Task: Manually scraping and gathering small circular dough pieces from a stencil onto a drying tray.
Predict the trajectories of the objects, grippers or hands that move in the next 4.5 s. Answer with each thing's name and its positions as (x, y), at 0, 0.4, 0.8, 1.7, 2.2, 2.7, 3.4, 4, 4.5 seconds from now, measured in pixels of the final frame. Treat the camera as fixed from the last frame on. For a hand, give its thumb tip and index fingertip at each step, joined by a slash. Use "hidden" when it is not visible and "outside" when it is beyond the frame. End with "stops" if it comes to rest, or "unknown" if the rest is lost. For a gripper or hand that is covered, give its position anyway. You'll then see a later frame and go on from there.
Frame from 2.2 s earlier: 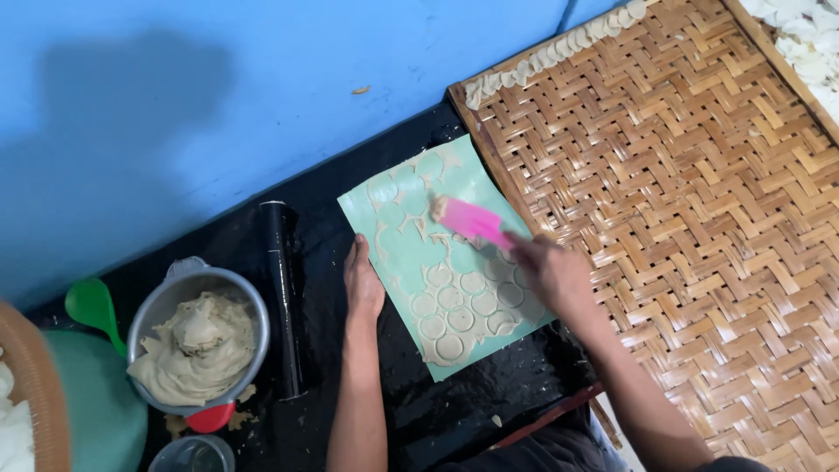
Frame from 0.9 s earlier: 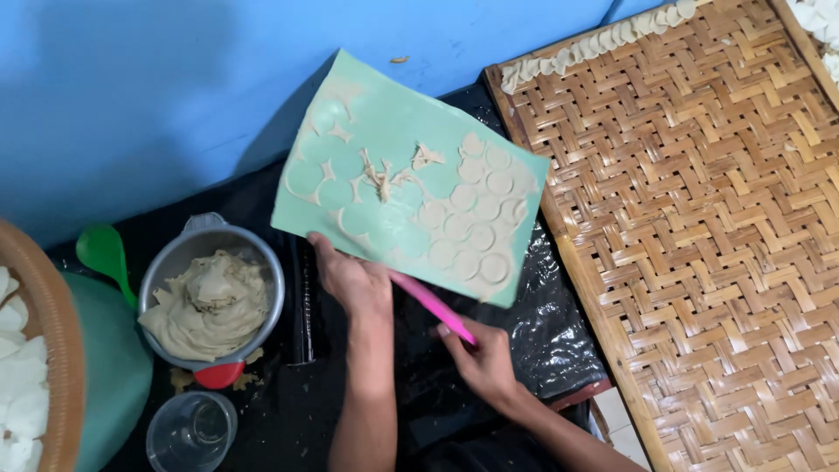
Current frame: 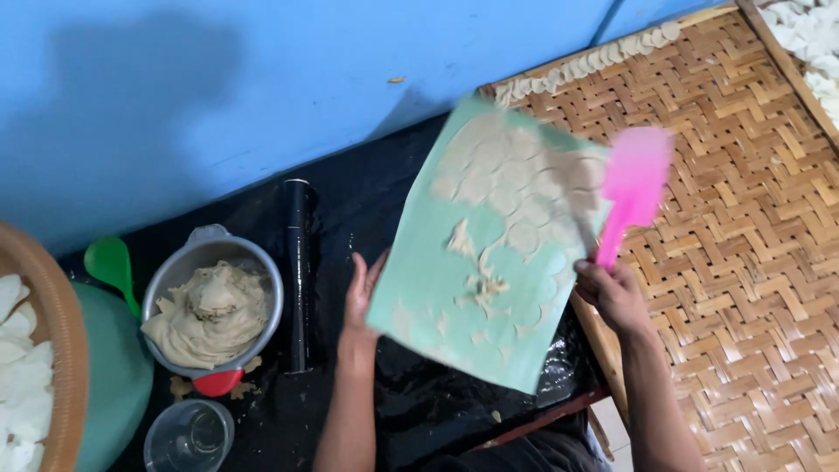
mint green stencil sheet: (492, 243) (471, 256) (463, 251) (468, 255) (467, 261) (474, 262) (470, 261) (459, 247) (458, 248)
pink spatula: (629, 197) (560, 191) (463, 246) (455, 250) (523, 202) (551, 126) (566, 128) (479, 230) (477, 231)
round dough piece: hidden (415, 230) (406, 226) (414, 227) (497, 164) (517, 95) (508, 97) stops
left hand: (360, 257)/(399, 245) (411, 253)/(409, 232) (403, 251)/(394, 233) (409, 253)/(400, 237) (408, 259)/(398, 238) (412, 260)/(404, 240) (409, 258)/(404, 241) (400, 246)/(391, 231) (398, 248)/(390, 231)
right hand: (582, 266)/(594, 281) (567, 244)/(572, 239) (499, 295)/(495, 271) (492, 293)/(490, 274) (545, 251)/(543, 246) (569, 165)/(565, 163) (578, 178)/(584, 161) (509, 275)/(510, 256) (504, 273)/(507, 254)

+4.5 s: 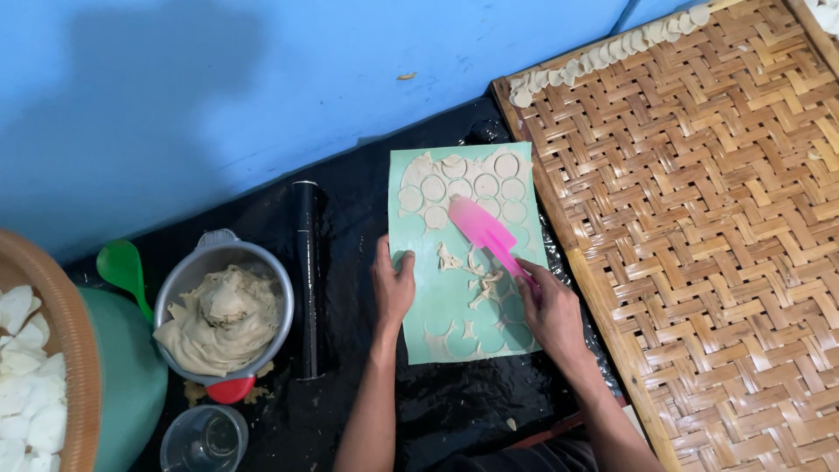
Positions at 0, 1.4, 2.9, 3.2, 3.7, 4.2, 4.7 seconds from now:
pink spatula: (489, 236) (484, 243) (484, 245) (540, 182) (567, 112) (536, 164) (463, 220)
round dough piece: (435, 218) (444, 219) (441, 219) (518, 152) (537, 97) stops
right hand: (517, 279)/(520, 259) (524, 287)/(515, 274) (530, 288)/(519, 280) (566, 234)/(562, 222) (582, 153)/(581, 146) (559, 221)/(561, 205) (493, 261)/(495, 243)

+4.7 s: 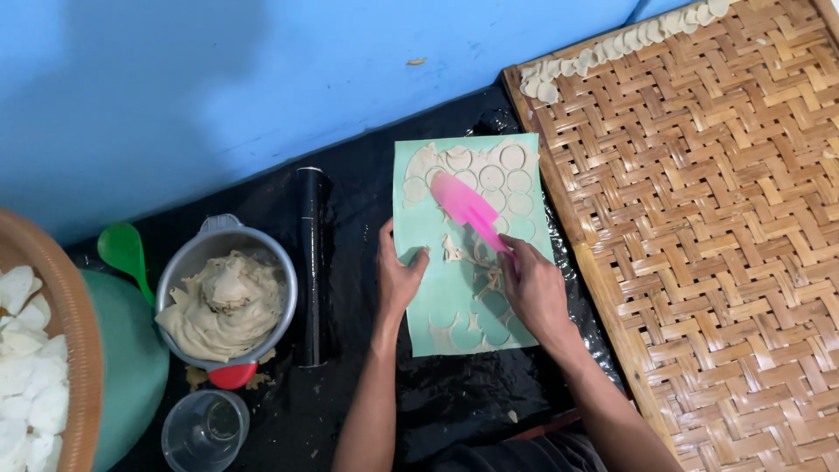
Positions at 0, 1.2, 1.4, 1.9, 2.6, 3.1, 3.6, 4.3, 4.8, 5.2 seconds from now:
pink spatula: (471, 212) (578, 132) (587, 109) (587, 108) (554, 222) (547, 244) (535, 243) (537, 240) (536, 233) (524, 236)
round dough piece: (414, 190) (557, 94) (563, 76) (555, 78) stops
round dough piece: (496, 225) (496, 225) (496, 225) (496, 225) (496, 225) (496, 225) (499, 220) (499, 216) (502, 204) (485, 211)
right hand: (500, 255)/(502, 237) (586, 181)/(587, 172) (594, 157)/(595, 151) (598, 154)/(604, 141) (577, 274)/(581, 255) (572, 292)/(576, 278) (565, 291)/(569, 278) (575, 290)/(563, 284) (576, 282)/(563, 278) (571, 283)/(554, 279)

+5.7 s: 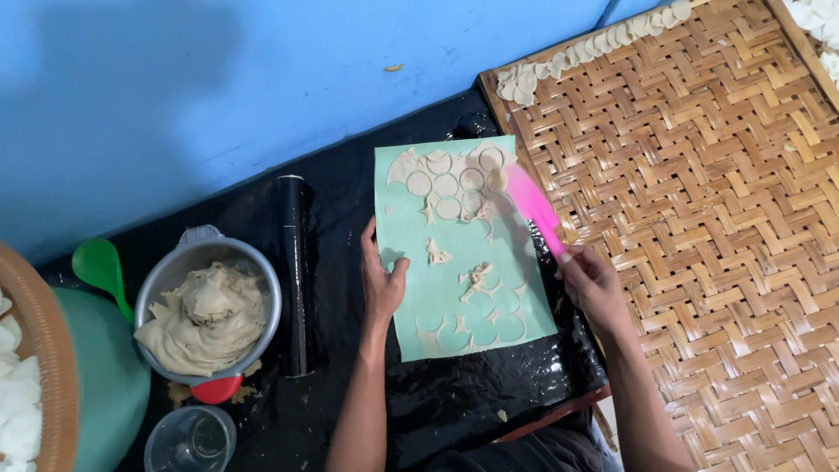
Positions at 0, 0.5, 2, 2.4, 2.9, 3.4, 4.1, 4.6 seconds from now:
pink spatula: (535, 207) (569, 109) (546, 212) (541, 207) (531, 206) (534, 208) (579, 166) (586, 102)
round dough piece: (498, 178) (550, 78) (541, 80) stops
round dough piece: hidden (497, 183) (497, 183) (497, 183) (499, 181) (502, 177) (561, 121) (566, 70)
right hand: (564, 259)/(558, 253) (582, 149)/(579, 149) (566, 260)/(571, 243) (560, 252)/(566, 238) (554, 256)/(549, 249) (560, 260)/(551, 250) (598, 232)/(586, 220) (594, 148)/(595, 145)

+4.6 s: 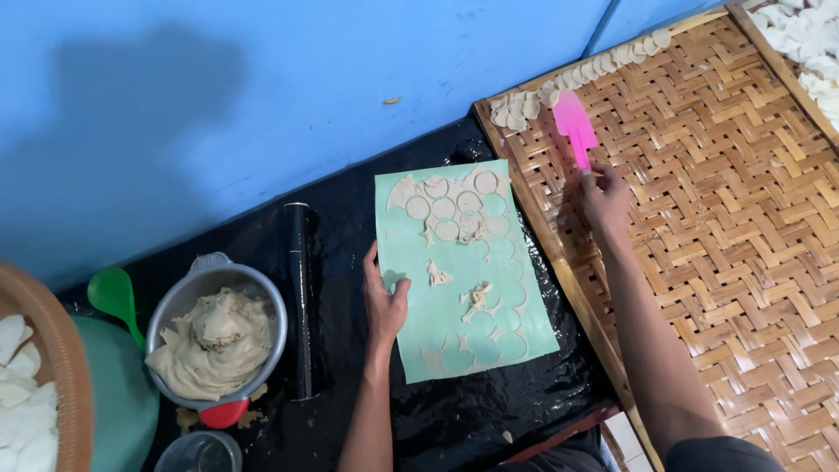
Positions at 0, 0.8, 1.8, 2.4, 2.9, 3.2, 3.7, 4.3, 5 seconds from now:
pink spatula: (575, 127) (583, 130) (541, 245) (537, 245) (527, 243) (522, 242) (575, 169) (574, 121) (595, 124)
round dough piece: (497, 227) (497, 227) (497, 227) (497, 227) (495, 219) (493, 215) (554, 139) (554, 94) (555, 96)
right hand: (586, 171)/(586, 167) (597, 180)/(602, 159) (562, 290)/(565, 273) (559, 288)/(564, 274) (555, 289)/(551, 283) (555, 287)/(546, 281) (591, 220)/(589, 213) (585, 160)/(588, 157) (604, 182)/(613, 162)

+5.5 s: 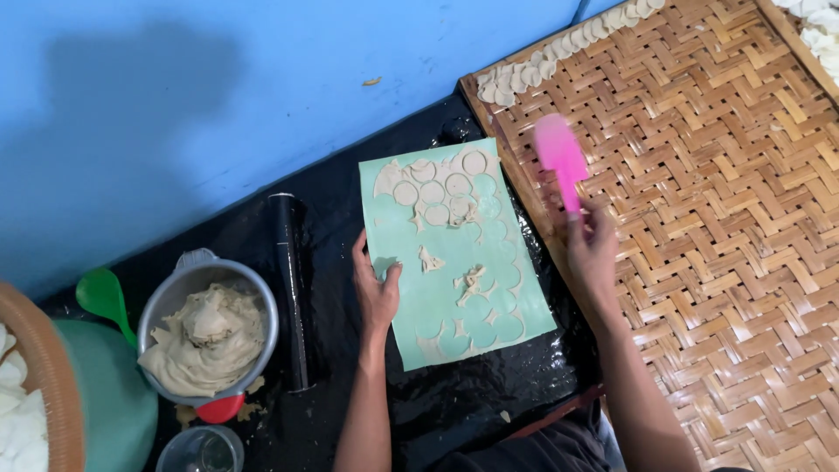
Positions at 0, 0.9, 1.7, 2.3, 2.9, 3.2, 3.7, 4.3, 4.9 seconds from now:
mint green stencil sheet: (452, 253) (446, 251) (448, 252) (452, 254) (502, 255) (506, 258) (506, 258) (513, 257) (515, 254)
pink spatula: (564, 157) (484, 237) (471, 234) (499, 230) (555, 228) (563, 228) (580, 174) (617, 97) (603, 80)
round dough piece: (437, 214) (437, 214) (435, 214) (464, 200) (525, 190) (532, 190) (554, 139) (595, 66) (583, 53)
left hand: (397, 263)/(366, 230) (393, 264)/(363, 229) (395, 262)/(363, 229) (368, 251)/(385, 248) (418, 235)/(435, 240) (425, 234)/(442, 238) (426, 232)/(440, 229) stops
right hand: (574, 212)/(575, 201) (520, 287)/(519, 265) (501, 279)/(499, 262) (534, 283)/(523, 276) (577, 289)/(569, 278) (582, 290)/(575, 278) (596, 231)/(592, 222) (621, 145)/(623, 140) (612, 120)/(616, 114)

